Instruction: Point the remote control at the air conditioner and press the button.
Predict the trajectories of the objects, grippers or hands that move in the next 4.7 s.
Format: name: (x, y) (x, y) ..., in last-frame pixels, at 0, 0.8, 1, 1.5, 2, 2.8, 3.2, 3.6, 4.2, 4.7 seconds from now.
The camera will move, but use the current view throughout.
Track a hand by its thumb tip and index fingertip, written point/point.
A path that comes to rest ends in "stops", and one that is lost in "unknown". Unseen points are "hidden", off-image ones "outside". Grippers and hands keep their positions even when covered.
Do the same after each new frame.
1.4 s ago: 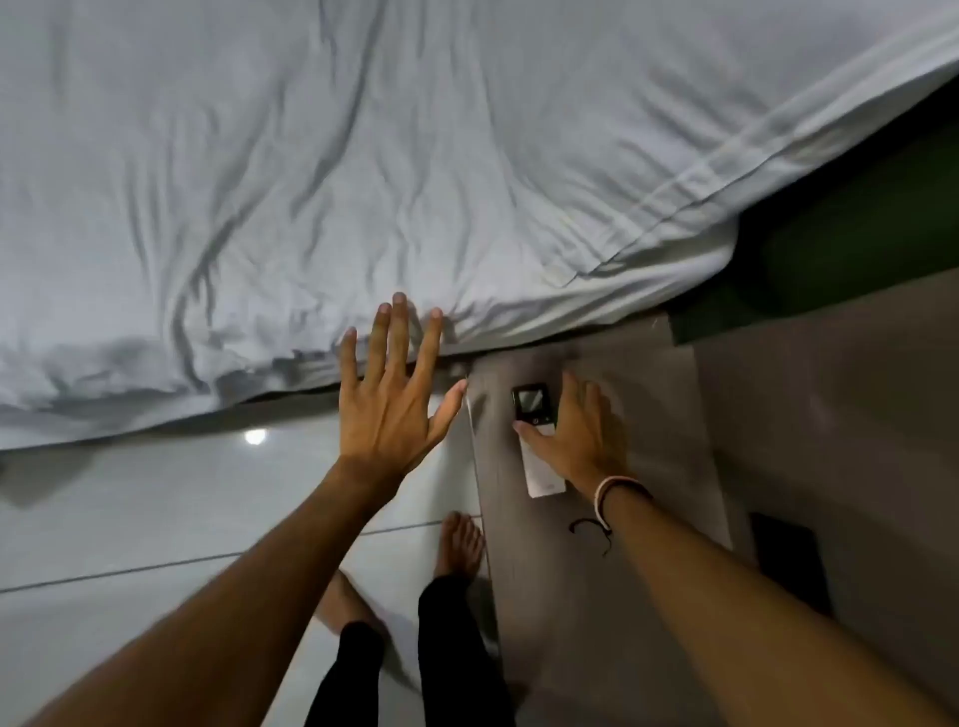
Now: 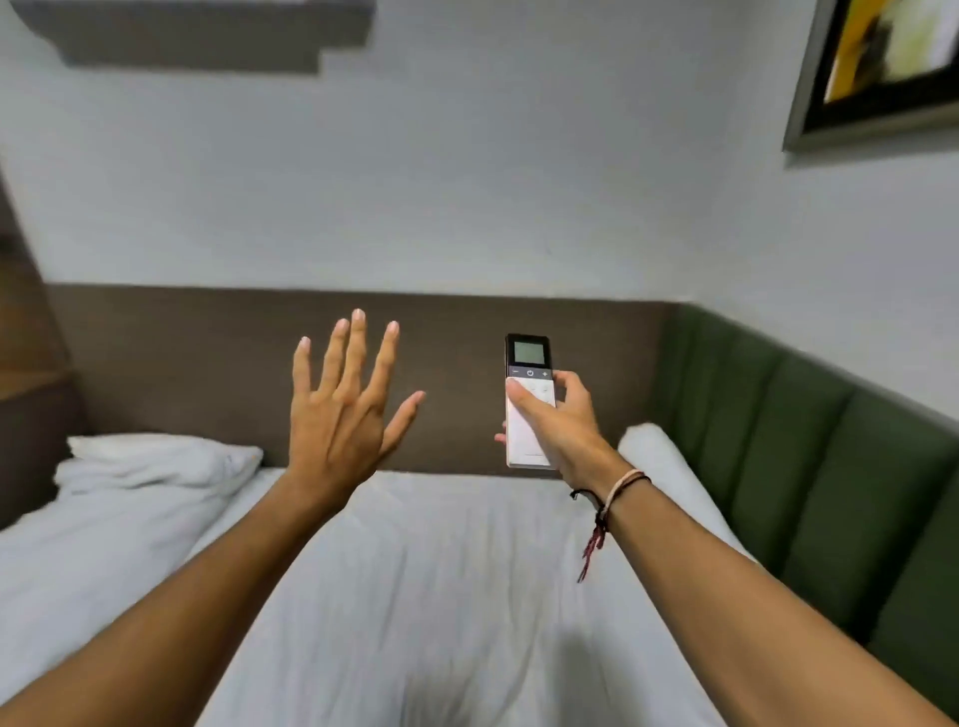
white and black remote control: (529, 402) (179, 78) (152, 80) (176, 114) (181, 135) (192, 146) (205, 160) (223, 174) (207, 183) (199, 177)
left hand: (413, 391)/(381, 332) outside outside outside outside outside outside outside outside outside
right hand: (508, 392)/(535, 388) (189, 75)/(204, 54) (162, 78)/(178, 44) (174, 94)/(204, 57) (188, 115)/(208, 71) (201, 127)/(216, 87) (208, 141)/(234, 101) (241, 134)/(233, 166) (241, 155)/(225, 171) (241, 146)/(211, 164)

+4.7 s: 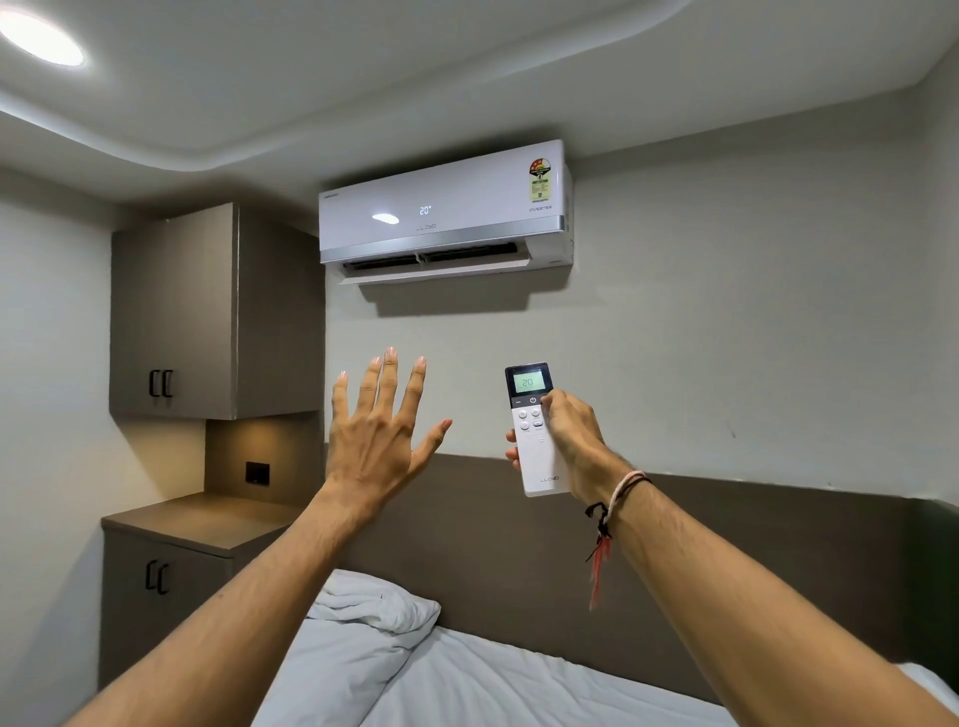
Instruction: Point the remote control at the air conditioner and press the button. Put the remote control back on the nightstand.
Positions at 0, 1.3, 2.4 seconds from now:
white and black remote control: (535, 429) (593, 453) outside
left hand: (448, 420)/(416, 365) (503, 447)/(471, 391) outside
right hand: (549, 407)/(528, 414) (600, 433)/(586, 439) outside

